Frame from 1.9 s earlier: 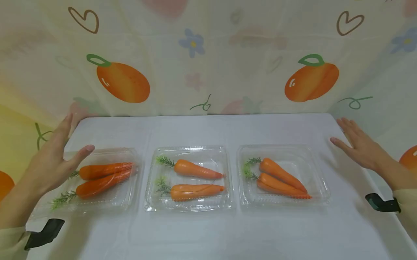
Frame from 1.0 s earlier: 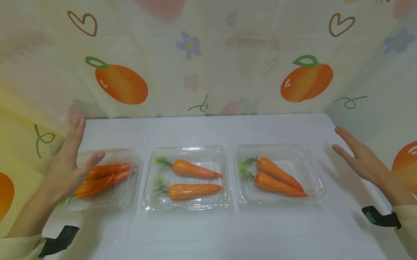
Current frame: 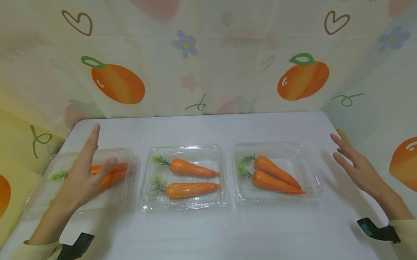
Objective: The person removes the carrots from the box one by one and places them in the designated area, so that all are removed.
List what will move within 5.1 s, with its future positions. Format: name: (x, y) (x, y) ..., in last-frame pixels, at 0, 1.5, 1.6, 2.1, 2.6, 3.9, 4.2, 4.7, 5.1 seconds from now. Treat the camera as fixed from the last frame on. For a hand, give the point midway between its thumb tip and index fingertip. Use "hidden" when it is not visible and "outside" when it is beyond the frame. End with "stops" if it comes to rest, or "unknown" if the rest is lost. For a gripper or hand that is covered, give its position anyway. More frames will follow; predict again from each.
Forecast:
left hand: (106, 142) (147, 156) (149, 156) (174, 159) (199, 164) (248, 177) (253, 182) stops
right hand: (328, 145) (321, 165) (320, 166) (313, 173) (312, 178) (306, 181) stops

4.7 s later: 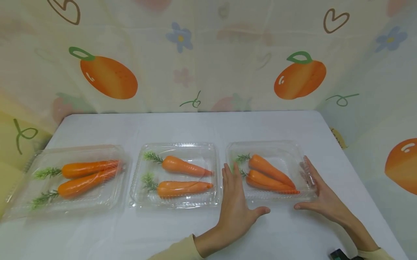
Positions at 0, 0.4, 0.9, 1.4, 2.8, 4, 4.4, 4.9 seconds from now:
clear plastic clamshell box lid: (271, 170) (271, 170) (271, 170) (271, 170) (271, 168) (271, 166) (272, 164) (274, 160)
left hand: (248, 185) (246, 183) (243, 184) (240, 183) (232, 175) (230, 175) (234, 176) (233, 178)
right hand: (295, 182) (297, 182) (296, 182) (293, 182) (295, 178) (301, 174) (304, 169) (303, 169)

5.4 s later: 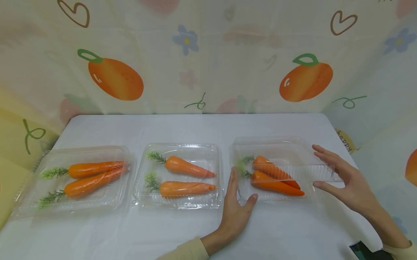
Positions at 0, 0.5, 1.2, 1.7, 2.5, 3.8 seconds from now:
clear plastic clamshell box lid: (283, 158) (283, 149) (283, 140) (282, 129) (276, 119) (268, 117)
right hand: (309, 168) (314, 154) (315, 138) (317, 121) (315, 102) (289, 100)

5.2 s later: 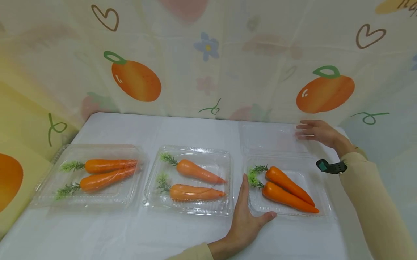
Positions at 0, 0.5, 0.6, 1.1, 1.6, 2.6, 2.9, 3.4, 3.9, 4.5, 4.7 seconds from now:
right hand: (294, 126) (298, 125) (300, 124) (300, 125) (300, 137) (294, 161) (293, 167) (289, 176) (283, 181) stops

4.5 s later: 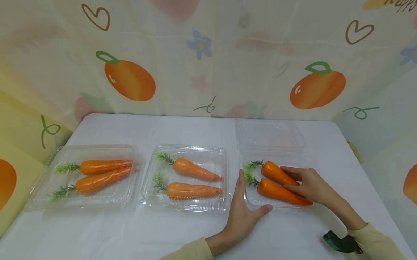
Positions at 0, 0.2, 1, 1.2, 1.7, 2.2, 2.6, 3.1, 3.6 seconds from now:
orange carrot with green top: (281, 177) (281, 175) (288, 165) (292, 161) (306, 147) (314, 136) (320, 132) (318, 133) hidden
right hand: (277, 177) (277, 176) (288, 169) (292, 166) (305, 150) (313, 137) (316, 132) (315, 132) unknown

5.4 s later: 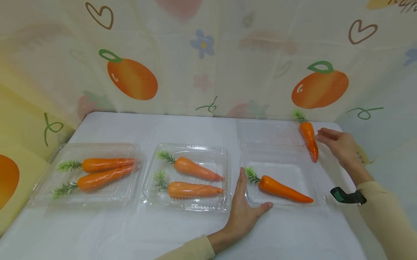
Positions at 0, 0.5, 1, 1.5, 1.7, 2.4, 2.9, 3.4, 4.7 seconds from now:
orange carrot with green top: (281, 189) (281, 189) (281, 189) (281, 189) (281, 189) (281, 189) (281, 189) (281, 189) (293, 173)
right hand: (312, 132) (309, 133) (310, 140) (302, 150) (298, 155) (286, 170) (279, 182) (276, 189) (290, 177)

